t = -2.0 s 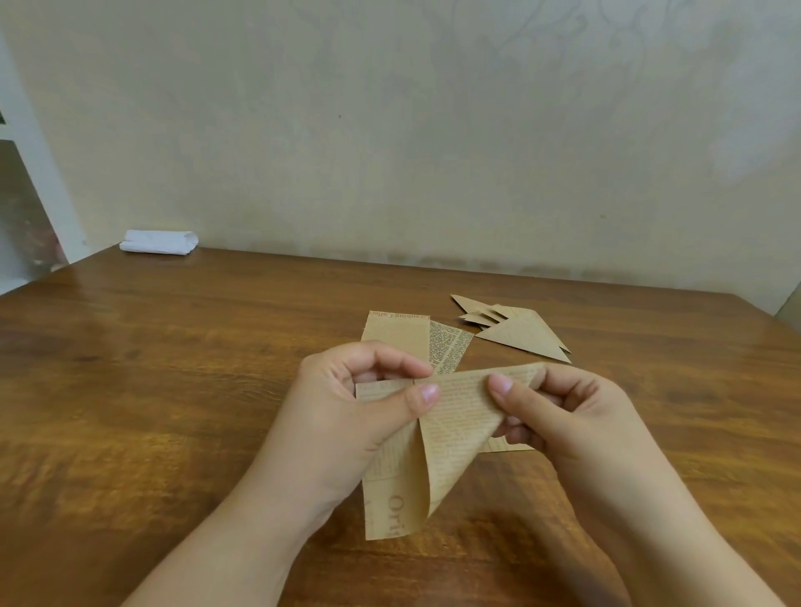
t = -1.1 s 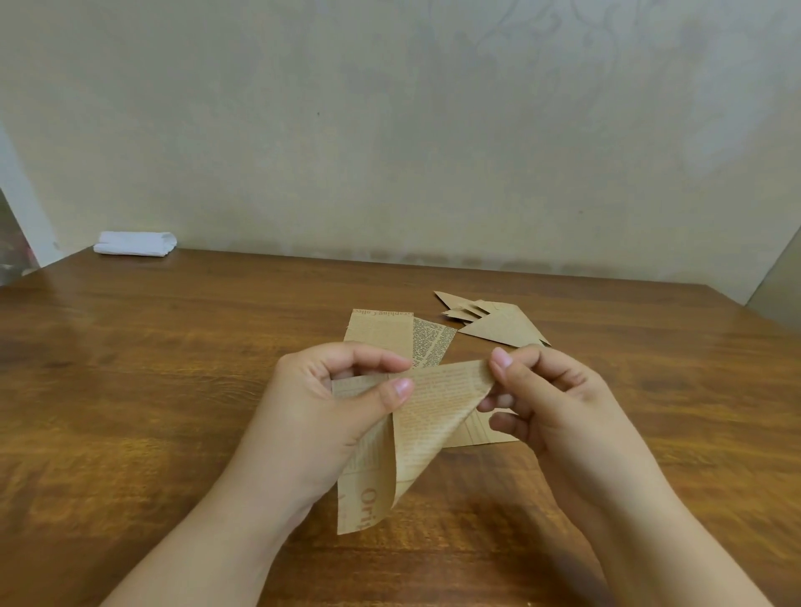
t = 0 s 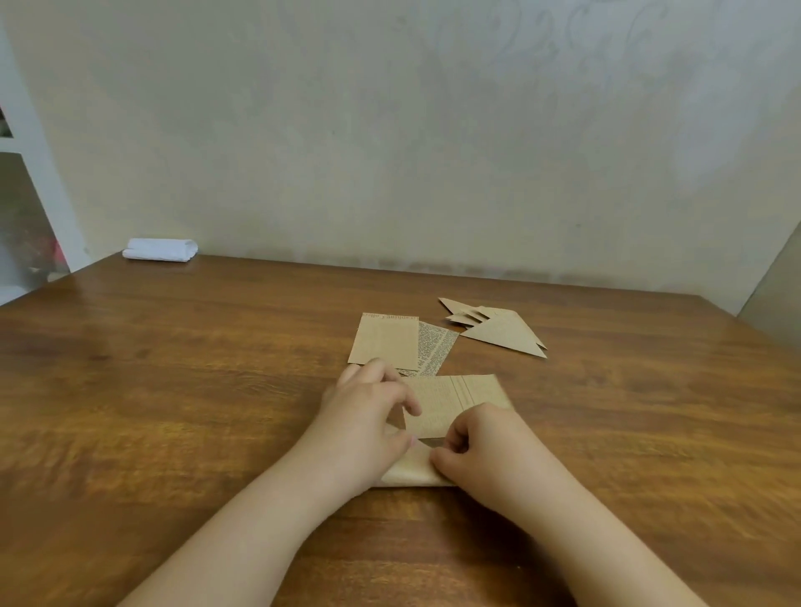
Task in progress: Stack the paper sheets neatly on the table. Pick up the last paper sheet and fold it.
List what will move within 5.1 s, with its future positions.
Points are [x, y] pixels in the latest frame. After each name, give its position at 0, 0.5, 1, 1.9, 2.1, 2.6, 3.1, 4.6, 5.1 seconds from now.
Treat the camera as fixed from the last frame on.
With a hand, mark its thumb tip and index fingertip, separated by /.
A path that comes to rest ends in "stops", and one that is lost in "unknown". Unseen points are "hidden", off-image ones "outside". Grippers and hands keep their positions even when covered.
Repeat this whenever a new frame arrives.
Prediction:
brown printed paper sheet with diagonal fold: [416, 462] [422, 460] [420, 463] [427, 463] [428, 468] [428, 469] [422, 462] [396, 468] [413, 470]
left hand: [426, 423]/[434, 408] [419, 452]/[431, 458] [417, 452]/[432, 453] [423, 457]/[428, 466] [418, 456]/[427, 459] [422, 456]/[431, 463] [422, 463]/[416, 486] [357, 475]/[362, 489] [359, 475]/[364, 490]
right hand: [434, 444]/[441, 462] [430, 440]/[454, 452] [464, 504]/[407, 479] [422, 471]/[461, 505] [457, 463]/[486, 496] [485, 455]/[496, 473] [424, 471]/[449, 493] [454, 476]/[486, 508] [501, 458]/[511, 472]

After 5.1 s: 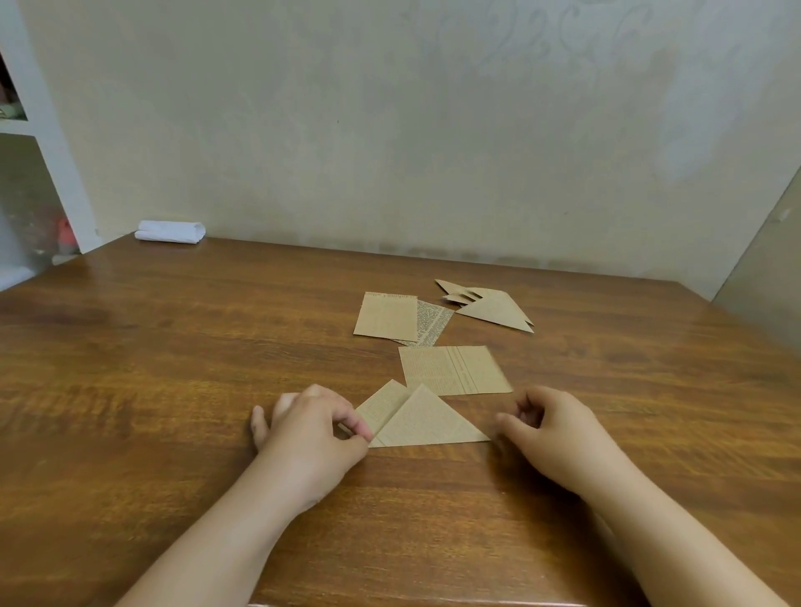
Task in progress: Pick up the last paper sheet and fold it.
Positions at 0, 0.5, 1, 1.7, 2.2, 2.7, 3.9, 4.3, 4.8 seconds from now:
brown printed paper sheet with diagonal fold: [414, 419] [411, 422] [429, 379] [418, 363] [436, 340] [427, 320] [438, 352] [435, 368] [431, 419]
left hand: [367, 424]/[372, 435] [364, 410]/[370, 413] [428, 343]/[422, 340] [394, 354]/[395, 355] [421, 384]/[432, 341] [426, 344]/[423, 321] [427, 366]/[427, 363] [417, 377]/[413, 372] [432, 420]/[435, 400]
right hand: [490, 411]/[499, 422] [442, 399]/[445, 377] [449, 322]/[472, 258] [457, 386]/[444, 360] [474, 372]/[466, 346] [463, 355]/[466, 351] [456, 359]/[450, 375] [448, 373]/[449, 386] [439, 410]/[462, 416]

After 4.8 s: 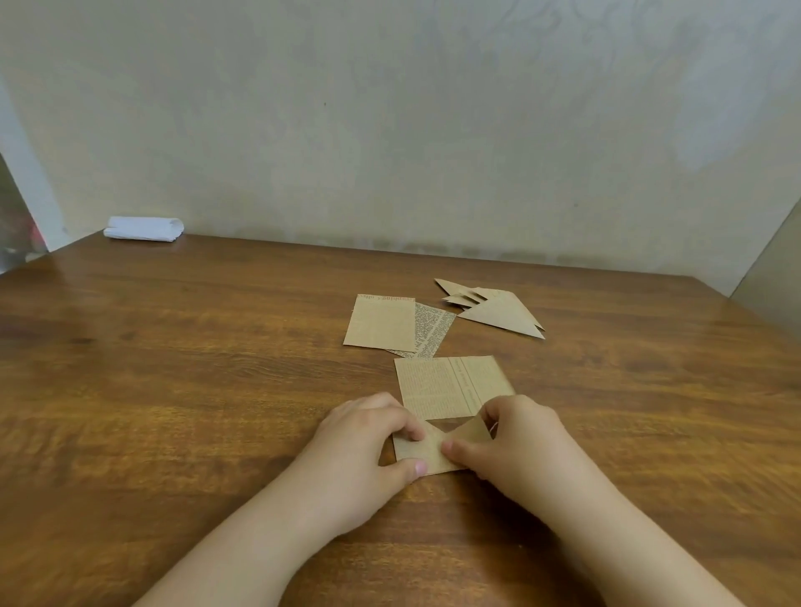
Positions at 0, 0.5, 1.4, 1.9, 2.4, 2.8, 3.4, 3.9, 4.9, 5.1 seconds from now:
brown printed paper sheet with diagonal fold: [433, 449] [438, 451] [437, 452] [447, 454] [429, 451] [433, 451] [433, 415] [403, 335] [410, 343] [409, 343]
left hand: [434, 452]/[437, 427] [428, 448]/[442, 421] [423, 457]/[440, 435] [423, 466]/[420, 468] [416, 467]/[415, 468] [406, 466]/[408, 467] [376, 393]/[372, 334] [416, 390]/[424, 322] [435, 403]/[426, 329] [432, 401]/[424, 329]
right hand: [441, 437]/[469, 443] [452, 433]/[475, 426] [469, 450]/[486, 475] [476, 436]/[487, 449] [449, 459]/[463, 475] [490, 460]/[502, 464] [480, 428]/[481, 424] [420, 399]/[421, 387] [435, 380]/[464, 366] [425, 379]/[460, 362]

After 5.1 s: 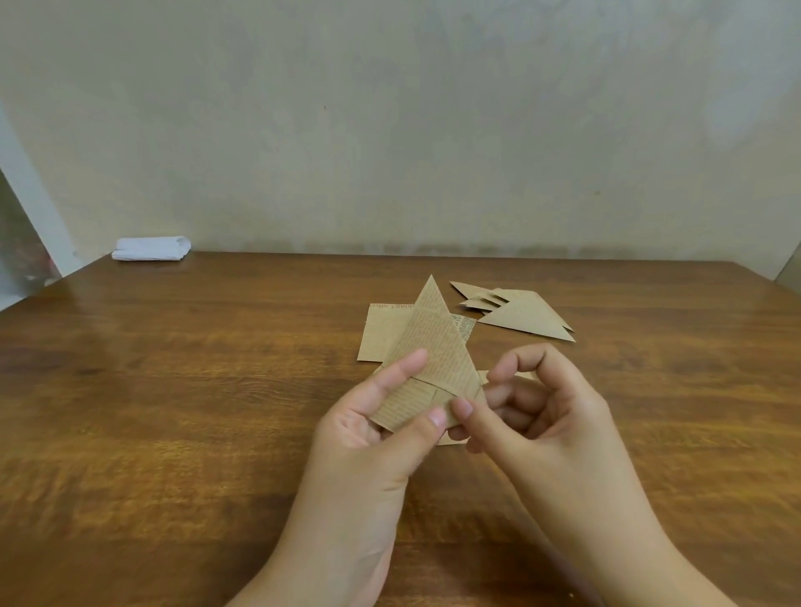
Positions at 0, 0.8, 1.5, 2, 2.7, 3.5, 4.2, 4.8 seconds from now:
brown printed paper sheet with diagonal fold: [428, 367] [394, 414] [392, 418] [391, 418] [392, 426] [393, 430] [415, 463] [446, 479]
left hand: [460, 434]/[444, 348] [458, 445]/[427, 392] [443, 447]/[423, 395] [445, 447]/[425, 390] [452, 460]/[435, 409] [449, 463]/[442, 422] [452, 507]/[432, 416] [456, 512]/[435, 359]
right hand: [450, 407]/[490, 386] [441, 435]/[466, 413] [446, 442]/[454, 479] [469, 422]/[466, 464] [438, 452]/[459, 491] [447, 468]/[455, 498] [459, 461]/[476, 471] [447, 533]/[468, 546]

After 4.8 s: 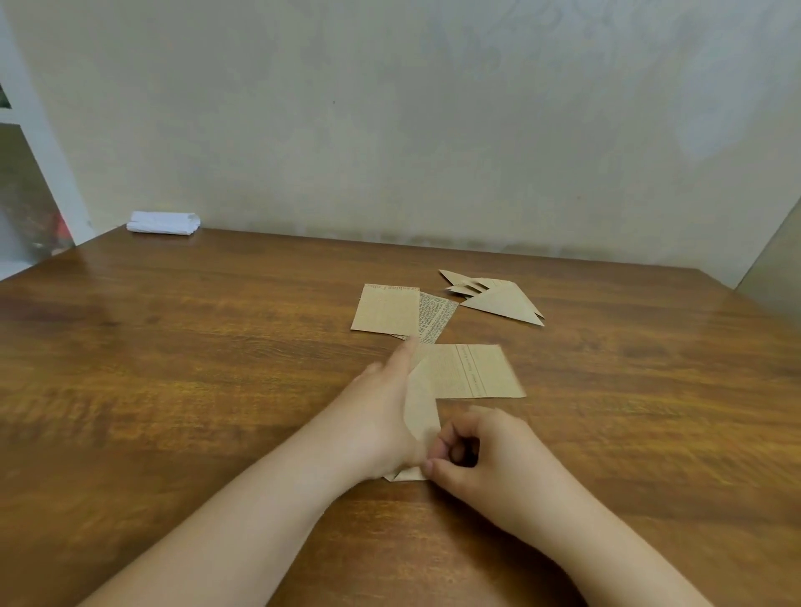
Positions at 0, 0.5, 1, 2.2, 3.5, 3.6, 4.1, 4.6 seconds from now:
brown printed paper sheet with diagonal fold: [419, 419] [411, 426] [408, 429] [404, 435] [409, 419] [413, 427] [405, 429] [399, 426]
left hand: [426, 449]/[418, 326] [421, 445]/[412, 455] [412, 453]/[406, 465] [393, 457]/[405, 463] [406, 416]/[412, 402] [412, 426]/[409, 426] [397, 435]/[398, 426] [390, 438]/[410, 390]
right hand: [416, 457]/[432, 467] [417, 458]/[435, 470] [412, 462]/[443, 470] [434, 470]/[422, 465] [431, 427]/[433, 427] [443, 417]/[439, 421] [437, 430]/[455, 444] [423, 425]/[443, 436]

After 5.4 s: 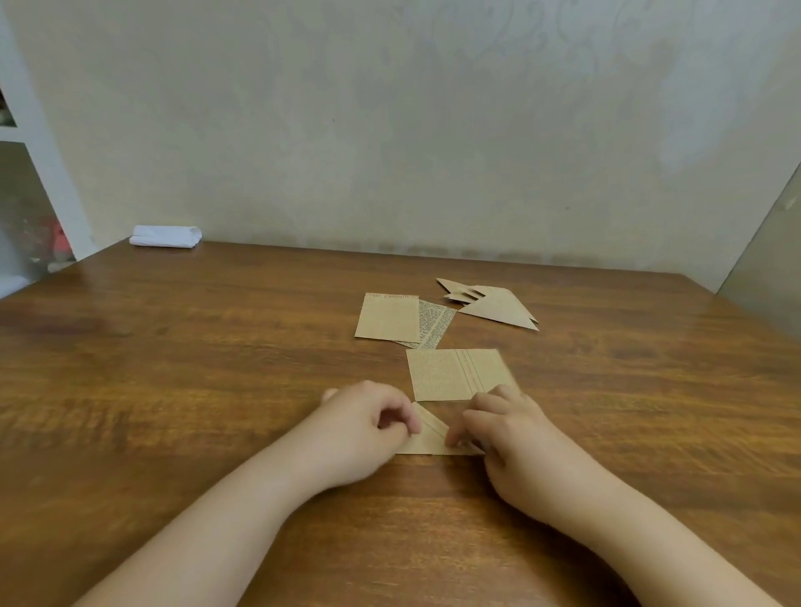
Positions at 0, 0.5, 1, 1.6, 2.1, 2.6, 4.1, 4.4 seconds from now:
brown printed paper sheet with diagonal fold: [425, 434] [420, 433] [417, 433] [510, 296] [499, 291] stops
brown paper sheet with striped band: [459, 373] [459, 373] [459, 373] [465, 372] [467, 371] [459, 386] [444, 269] [441, 282]
left hand: [410, 416]/[428, 431] [396, 435]/[395, 436] [375, 428]/[380, 421] [441, 365]/[437, 342] [447, 371]/[447, 351] [426, 369]/[444, 361] [447, 317]/[429, 319] [437, 314]/[403, 308]
right hand: [483, 435]/[436, 440] [448, 438]/[463, 456] [443, 422]/[465, 429] [545, 315]/[546, 309] [484, 318]/[492, 311] [471, 392]/[487, 370] [500, 301]/[492, 308] [495, 299]/[496, 312]

